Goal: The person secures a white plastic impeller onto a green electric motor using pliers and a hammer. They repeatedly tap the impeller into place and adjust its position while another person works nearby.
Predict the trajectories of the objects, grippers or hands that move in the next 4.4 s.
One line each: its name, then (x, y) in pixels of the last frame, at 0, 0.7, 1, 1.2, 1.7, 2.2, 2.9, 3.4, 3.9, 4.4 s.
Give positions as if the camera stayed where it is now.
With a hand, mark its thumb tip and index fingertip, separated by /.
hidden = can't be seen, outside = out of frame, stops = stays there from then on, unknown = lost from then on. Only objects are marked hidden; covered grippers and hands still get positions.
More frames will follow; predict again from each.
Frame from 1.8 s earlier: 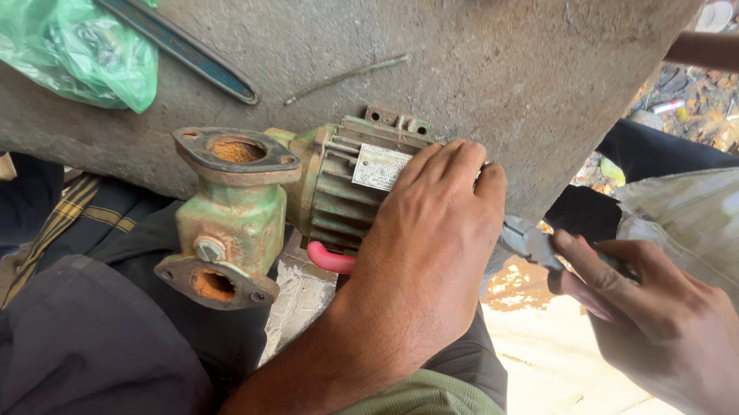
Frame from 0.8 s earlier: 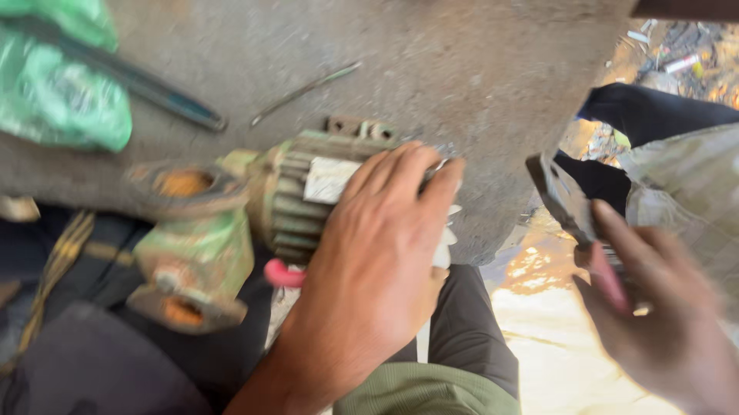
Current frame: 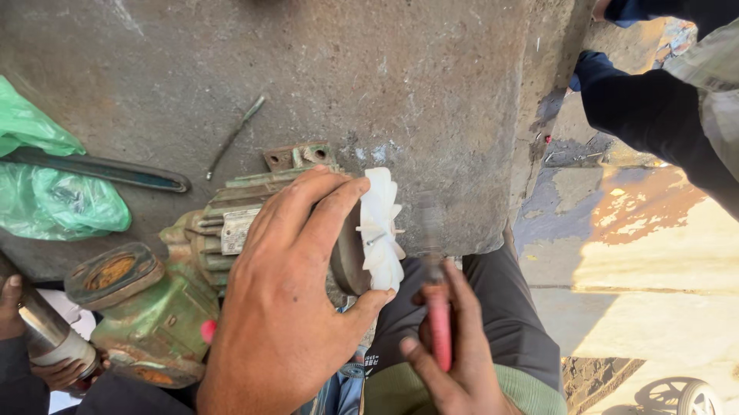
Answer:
red-handled pliers: (435, 288) (529, 238) (517, 241) (522, 235) (525, 230) (504, 212) (581, 183) (646, 200) (666, 196) (662, 164)
white plastic impeller: (381, 231) (380, 210) (380, 211) (377, 198) (377, 196) (374, 190) (376, 206) (365, 210) (363, 198) (368, 193)
green electric pump motor: (214, 259) (212, 256) (207, 255) (205, 253) (201, 262) (204, 261) (219, 248) (214, 252) (230, 244) (237, 241)
left hand: (384, 293)/(358, 179) (381, 263)/(381, 229) (395, 277)/(380, 229) (414, 248)/(377, 227) (374, 238)/(364, 223) (378, 237)/(367, 218) (387, 260)/(362, 219) (366, 267)/(362, 274) (366, 252)/(359, 243) (376, 251)/(364, 241)
right hand: (416, 343)/(458, 277) (532, 298)/(547, 213) (538, 298)/(533, 219) (544, 291)/(541, 211) (558, 289)/(545, 209) (550, 251)/(522, 204) (643, 197)/(593, 168) (648, 225)/(613, 175) (670, 217)/(634, 173) (690, 198)/(650, 159)

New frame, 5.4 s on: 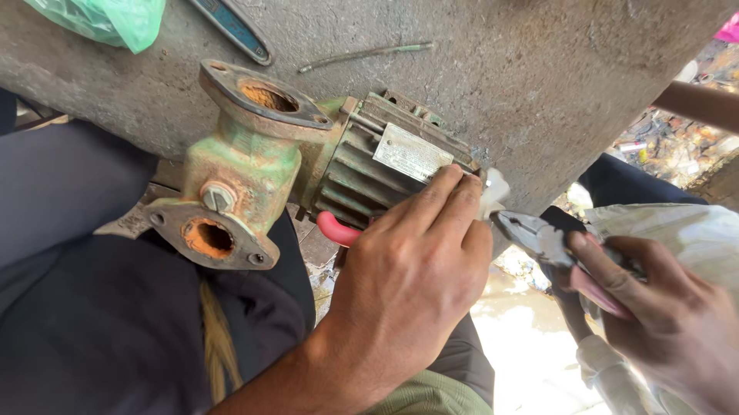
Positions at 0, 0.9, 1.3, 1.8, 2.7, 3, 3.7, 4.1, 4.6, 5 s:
red-handled pliers: (568, 256) (633, 313) (604, 325) (573, 274) (588, 268) (558, 168) (510, 142) stops
left hand: (468, 244)/(464, 228) (461, 254)/(459, 223) (465, 246)/(458, 226) (462, 251)/(456, 229) (464, 248)/(462, 229) (469, 240)/(464, 226) (475, 239)/(467, 230) (472, 254)/(487, 202) (466, 263)/(479, 208) (470, 251)/(475, 216)
right hand: (603, 295)/(585, 257) (595, 314)/(607, 286) (586, 317)/(596, 285) (607, 305)/(605, 272) (590, 292)/(605, 251) (524, 224)/(579, 170) (512, 246)/(508, 232) (494, 256)/(498, 246) (526, 272)/(538, 258) (508, 265)/(509, 259)

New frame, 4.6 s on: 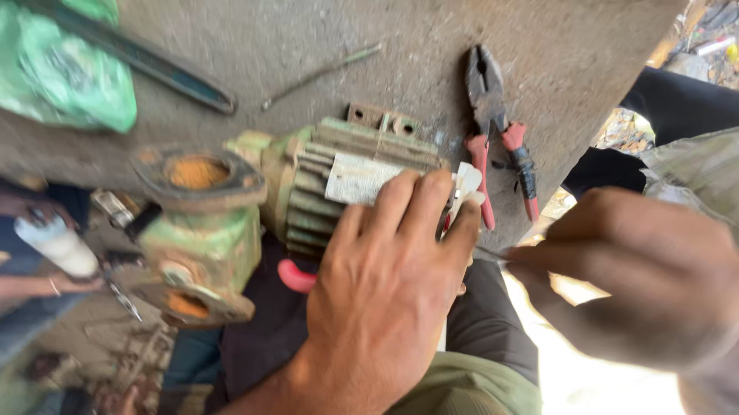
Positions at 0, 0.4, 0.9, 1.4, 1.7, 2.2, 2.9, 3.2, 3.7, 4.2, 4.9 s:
left hand: (458, 267)/(464, 205) (457, 256)/(461, 215) (461, 252)/(460, 224) (464, 252)/(470, 211) (465, 261)/(478, 201) (464, 253)/(472, 197) (454, 263)/(480, 175) (454, 262)/(480, 178) (450, 266)/(479, 180) (453, 261)/(478, 185) (470, 257)/(479, 190)
right hand: (531, 264)/(539, 249) (525, 248)/(526, 242) (484, 295)/(484, 293) (468, 309)/(475, 311) (462, 308)/(469, 312) (455, 304)/(465, 304) (482, 281)/(489, 282) (502, 252)/(513, 249) (501, 246)/(508, 244) (503, 250)/(511, 247) (486, 254)/(499, 254)

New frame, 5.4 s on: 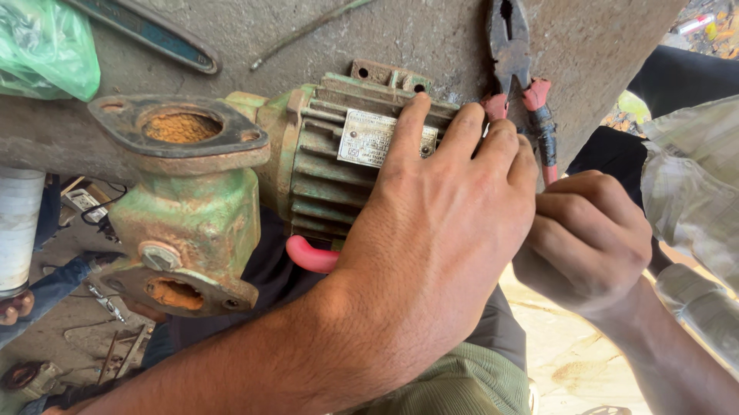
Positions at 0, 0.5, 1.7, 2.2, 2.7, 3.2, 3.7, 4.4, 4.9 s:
red-handled pliers: (514, 76) (512, 80) (583, 240) (659, 284) (574, 230) (611, 224) (613, 239) (649, 295) (566, 242)
white plastic impeller: hidden hidden hidden hidden hidden hidden (470, 231) (471, 224) (481, 220)
green electric pump motor: (289, 173) (285, 170) (290, 168) (291, 167) (291, 164) (286, 159) (281, 165) (278, 161) (280, 151)
left hand: (482, 228)/(504, 141) (471, 230)/(501, 132) (476, 230)/(499, 140) (474, 233)/(498, 153) (474, 232)/(496, 157) (459, 224)/(494, 151) (449, 232)/(500, 126) (440, 219)/(498, 121) (444, 198)/(490, 120)
right hand: (516, 220)/(523, 217) (521, 147)/(557, 80) (602, 256)/(618, 211) (612, 249)/(645, 206) (593, 244)/(604, 196) (606, 231)/(643, 186) (587, 243)/(629, 182) (563, 262)/(613, 206) (575, 240)/(596, 188)

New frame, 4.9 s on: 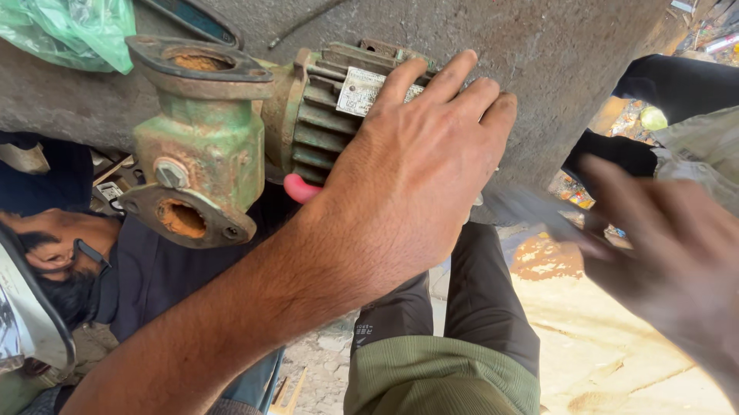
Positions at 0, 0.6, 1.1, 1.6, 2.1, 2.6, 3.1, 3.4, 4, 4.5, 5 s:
red-handled pliers: (566, 225) (597, 202) (650, 228) (629, 234) (615, 197) (611, 221) (552, 202) (511, 220) (528, 213) (653, 226) (559, 202)
white plastic impeller: (479, 196) (480, 192) (481, 188) (481, 190) (481, 192) (481, 194) (490, 169) (478, 166) (474, 168) (474, 185) (477, 195)
left hand: (444, 175)/(489, 98) (446, 175)/(495, 90) (441, 168)/(488, 93) (449, 171)/(485, 103) (456, 166)/(494, 98) (450, 168)/(483, 109) (456, 235)/(490, 99) (436, 239)/(479, 107) (419, 224)/(480, 94) (435, 156)/(491, 85) (450, 161)/(498, 83)
right hand: (581, 233)/(601, 178) (597, 224)/(627, 170) (615, 215)/(665, 163) (602, 220)/(631, 184) (621, 215)/(646, 164) (588, 209)/(600, 171) (560, 231)/(583, 184) (520, 263)/(541, 209) (552, 243)/(579, 180) (599, 224)/(638, 166) (587, 211)/(612, 160)

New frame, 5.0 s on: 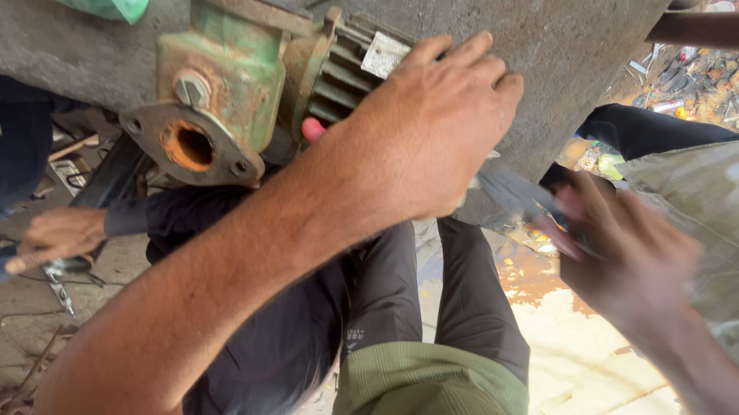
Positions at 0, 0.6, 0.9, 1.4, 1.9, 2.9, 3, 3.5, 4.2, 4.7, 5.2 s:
red-handled pliers: (540, 207) (574, 208) (532, 204) (540, 241) (598, 256) (524, 220) (556, 218) (530, 50) (527, 36) stops
white plastic impeller: (479, 175) (475, 154) (468, 165) (467, 166) (468, 176) (470, 165) (470, 165) (470, 165) (467, 139) (473, 120) (495, 124)
green electric pump motor: (306, 81) (306, 76) (311, 79) (314, 93) (307, 81) (270, 154) (270, 154) (270, 154) (270, 154) (270, 154) (298, 125)
left hand: (449, 152)/(501, 82) (510, 152)/(533, 34) (520, 123)/(515, 65) (490, 136)/(460, 105) (474, 139)/(483, 99) (557, 1)/(493, 25) (543, 51)/(478, 75) (444, 170)/(452, 151) (480, 162)/(457, 159) (425, 221)/(418, 205) outside/(202, 23)
right hand: (564, 218)/(590, 171) (570, 221)/(622, 178) (539, 219)/(565, 170) (532, 280)/(568, 222) (558, 290)/(618, 232) (517, 219)/(540, 194) (534, 233)/(560, 204) (504, 107)/(534, 65) (496, 74)/(462, 99) (525, 67)/(485, 89) (507, 88)/(486, 92)

